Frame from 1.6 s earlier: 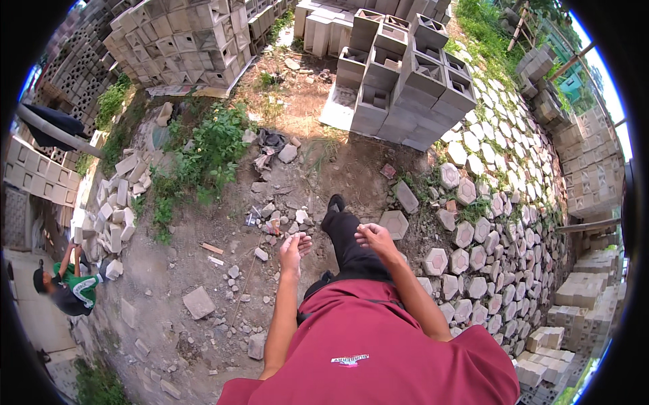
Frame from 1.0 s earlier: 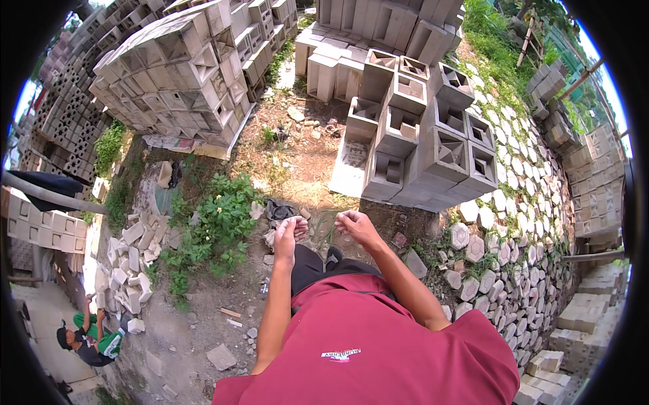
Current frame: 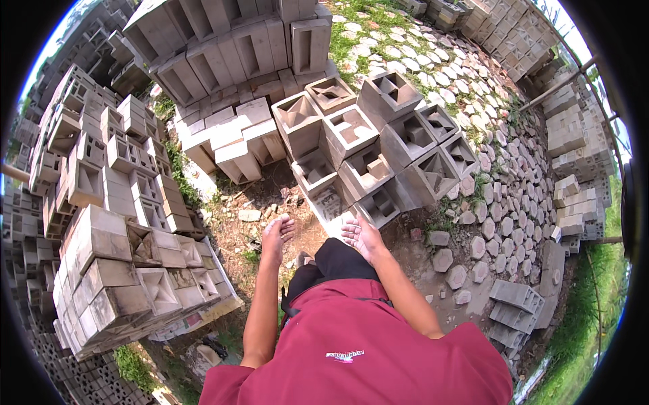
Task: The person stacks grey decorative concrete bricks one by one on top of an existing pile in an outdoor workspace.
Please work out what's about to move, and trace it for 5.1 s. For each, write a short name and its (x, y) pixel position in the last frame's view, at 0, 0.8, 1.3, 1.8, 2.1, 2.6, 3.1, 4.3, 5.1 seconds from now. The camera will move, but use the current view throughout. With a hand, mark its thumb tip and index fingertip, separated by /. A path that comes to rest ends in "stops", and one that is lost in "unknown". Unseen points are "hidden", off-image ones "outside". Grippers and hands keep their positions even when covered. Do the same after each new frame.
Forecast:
grey square decorative concrete brick: (315, 172) (315, 172) (315, 172) (315, 172) (315, 175) (316, 175) (301, 184) (361, 293) (465, 339)
left hand: (279, 219)/(288, 218) (295, 137)/(302, 143) (296, 139)/(299, 150) (298, 167)/(291, 171) (301, 169)/(296, 170) (305, 169)/(296, 171) (290, 158)/(287, 171) (396, 256)/(385, 272) (495, 317)/(476, 325)
right hand: (361, 214)/(348, 222) (341, 151)/(331, 156) (335, 165)/(328, 168) (321, 184)/(325, 197) (330, 179)/(339, 189) (327, 184)/(338, 190) (307, 202)/(314, 210) (358, 338)/(367, 320) (445, 375)/(452, 361)

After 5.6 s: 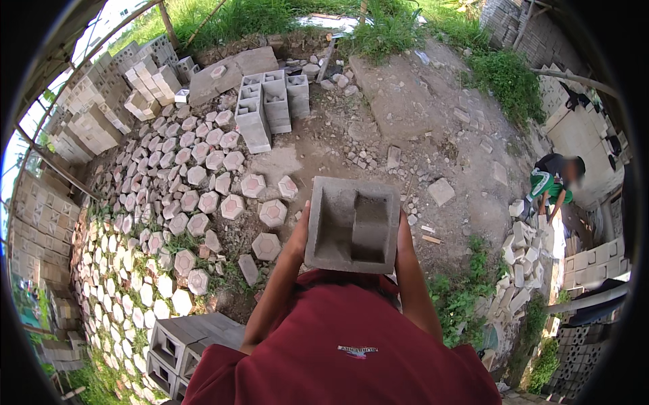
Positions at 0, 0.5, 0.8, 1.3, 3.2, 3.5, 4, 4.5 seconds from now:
grey square decorative concrete brick: (352, 225) (343, 146) (326, 106) (308, 82) (279, 94) stops
left hand: (307, 201)/(328, 205) (309, 140)/(323, 144) (299, 113)/(311, 113) (288, 95)/(297, 95) (272, 110)/(273, 110) stops
right hand: (401, 203)/(380, 202) (374, 132)/(359, 138) (354, 96)/(344, 103) (328, 76)/(322, 85) (294, 91)/(288, 95) stops

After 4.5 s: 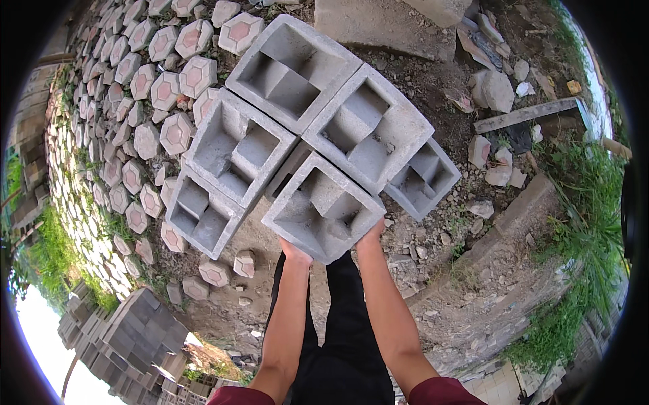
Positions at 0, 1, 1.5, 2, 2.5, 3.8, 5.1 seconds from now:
grey square decorative concrete brick: (323, 208) (319, 198) (310, 196) (306, 195) (303, 199) outside hidden
right hand: (379, 198)/(370, 190) (377, 190)/(369, 181) (373, 186)/(365, 178) (385, 196)/(372, 188) (388, 200)/(377, 195) (249, 393)/(254, 391) (182, 398)/(187, 397)

